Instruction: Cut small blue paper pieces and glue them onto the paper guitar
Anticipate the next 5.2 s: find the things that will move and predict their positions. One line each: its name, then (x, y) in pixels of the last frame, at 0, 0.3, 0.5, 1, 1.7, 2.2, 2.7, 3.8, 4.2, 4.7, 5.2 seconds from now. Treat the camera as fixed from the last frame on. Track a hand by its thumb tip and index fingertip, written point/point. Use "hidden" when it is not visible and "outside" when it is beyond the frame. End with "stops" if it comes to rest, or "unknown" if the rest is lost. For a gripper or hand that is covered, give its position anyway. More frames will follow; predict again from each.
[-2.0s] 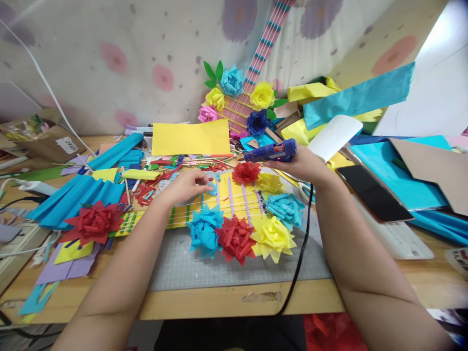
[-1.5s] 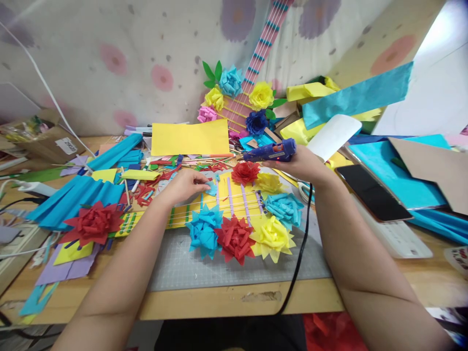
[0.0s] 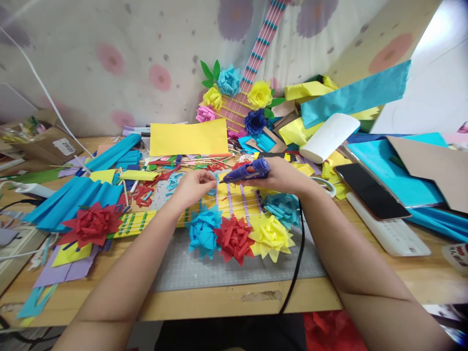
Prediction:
blue hot glue gun: (249, 172) (248, 171) (248, 171) (249, 171) (261, 158) (264, 156) (268, 153) (268, 152) (272, 150) (289, 139) (287, 140)
small blue paper piece: (217, 180) (217, 180) (217, 180) (218, 180) (207, 178) (216, 179) (220, 174) (218, 176) stops
left hand: (216, 183)/(215, 183) (216, 183)/(215, 183) (216, 183)/(215, 183) (219, 184)/(216, 184) (210, 179)/(204, 176) (218, 187)/(214, 182) (219, 177)/(216, 178) (218, 178)/(215, 177) (217, 175)/(221, 167) (219, 179)/(221, 180) (218, 180)/(221, 176)
right hand: (244, 184)/(239, 174) (243, 184)/(239, 174) (243, 184)/(238, 175) (244, 182)/(239, 174) (252, 172)/(251, 165) (256, 169)/(254, 161) (258, 166)/(256, 157) (259, 165)/(257, 157) (262, 164)/(259, 155) (276, 152)/(275, 144) (275, 153)/(274, 143)

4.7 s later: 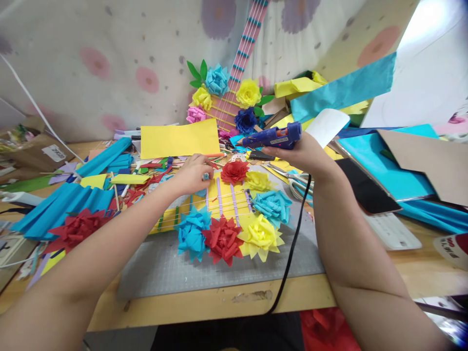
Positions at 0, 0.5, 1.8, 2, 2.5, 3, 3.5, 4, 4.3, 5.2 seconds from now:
blue hot glue gun: (273, 137) (272, 139) (270, 140) (270, 140) (272, 140) (270, 140) (270, 141) (262, 145) (251, 155) (244, 161)
left hand: (209, 180)/(211, 181) (208, 181)/(211, 177) (210, 179)/(208, 169) (209, 180)/(207, 169) (205, 171)/(204, 161) (209, 182)/(213, 182) (205, 181)/(210, 178) (186, 173)/(188, 170) (200, 187)/(197, 183) (200, 187)/(198, 187)
right hand: (261, 151)/(262, 143) (260, 152)/(260, 142) (258, 154)/(260, 146) (259, 154)/(259, 146) (260, 153)/(260, 145) (259, 155)/(260, 147) (259, 155)/(260, 147) (252, 160)/(251, 149) (242, 168)/(241, 158) (237, 174)/(239, 168)

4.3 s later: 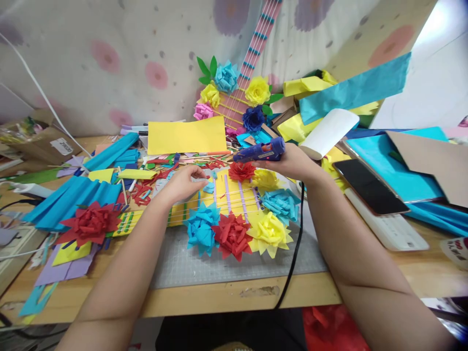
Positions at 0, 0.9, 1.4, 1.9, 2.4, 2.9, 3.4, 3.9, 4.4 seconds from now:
blue hot glue gun: (262, 152) (254, 158) (252, 160) (251, 161) (250, 161) (252, 155) stops
left hand: (208, 183)/(205, 179) (208, 183)/(206, 183) (208, 181)/(204, 183) (208, 184)/(204, 189) (209, 182)/(206, 187) (211, 184)/(208, 187) stops
right hand: (253, 165)/(251, 155) (247, 171)/(248, 165) (246, 171)/(244, 162) stops

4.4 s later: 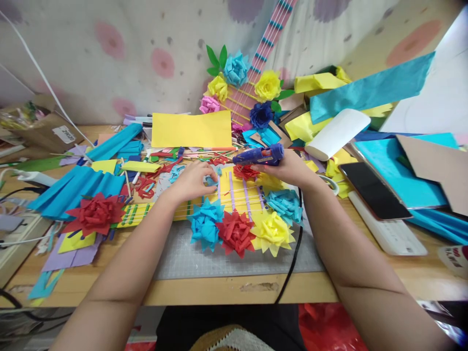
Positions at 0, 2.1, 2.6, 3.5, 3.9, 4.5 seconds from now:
blue hot glue gun: (261, 156) hidden hidden (293, 163) stops
small blue paper piece: (211, 180) (218, 172) (218, 173) (212, 170) stops
left hand: (214, 187)/(216, 184) (217, 180)/(212, 166) (217, 178)/(212, 165) (210, 169)/(203, 167) (213, 172)/(204, 171) (207, 173)/(203, 169)

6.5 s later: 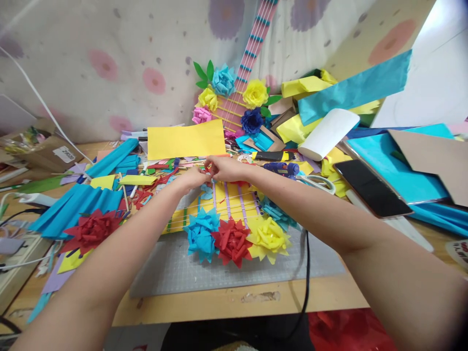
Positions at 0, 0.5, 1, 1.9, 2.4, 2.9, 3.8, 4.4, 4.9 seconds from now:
left hand: (212, 182)/(209, 183) (214, 181)/(211, 181) (211, 180)/(207, 173) (213, 183)/(206, 170) (214, 183)/(205, 169) (215, 185)/(205, 170) (191, 174)/(191, 179) (209, 185)/(204, 187) (206, 180)/(202, 181)
right hand: (217, 178)/(205, 169) (217, 178)/(205, 168) (216, 178)/(205, 169) (215, 178)/(204, 167) (224, 165)/(213, 153) (244, 159)/(237, 146) (305, 154)/(306, 151) (280, 180)/(282, 166) (277, 177)/(282, 170)

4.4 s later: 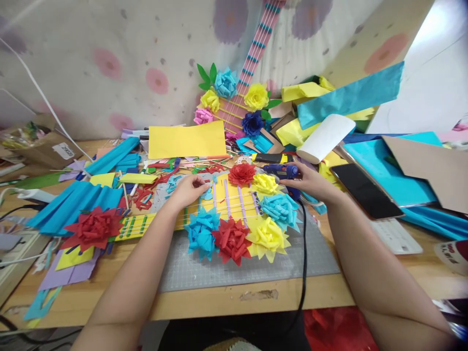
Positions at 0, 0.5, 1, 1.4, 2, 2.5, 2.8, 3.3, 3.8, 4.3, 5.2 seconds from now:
blue hot glue gun: (283, 171) (284, 171) (283, 171) (303, 153) (286, 159) (286, 159) (286, 161) (264, 181) (260, 187) (258, 187) (261, 184)
small blue paper piece: (206, 189) (206, 189) (206, 189) (206, 189) (210, 185) (208, 178) (209, 178) (217, 183) (223, 186) stops
left hand: (210, 185)/(205, 187) (207, 179)/(203, 180) (197, 171)/(193, 169) (209, 175)/(201, 172) (211, 179)/(214, 182) (211, 185)/(205, 174) (210, 182)/(208, 173) (219, 186)/(217, 169) (222, 188)/(223, 171) (223, 189)/(223, 170) (224, 191)/(225, 171)
right hand: (279, 181)/(281, 168) (276, 179)/(281, 172) (275, 183)/(286, 186) (290, 161)/(290, 164) (278, 171)/(283, 173) (277, 171)/(281, 174) (277, 172)/(282, 176) (260, 192)/(259, 185) (256, 197)/(261, 192) (254, 198)/(259, 192) (257, 195)/(260, 187)

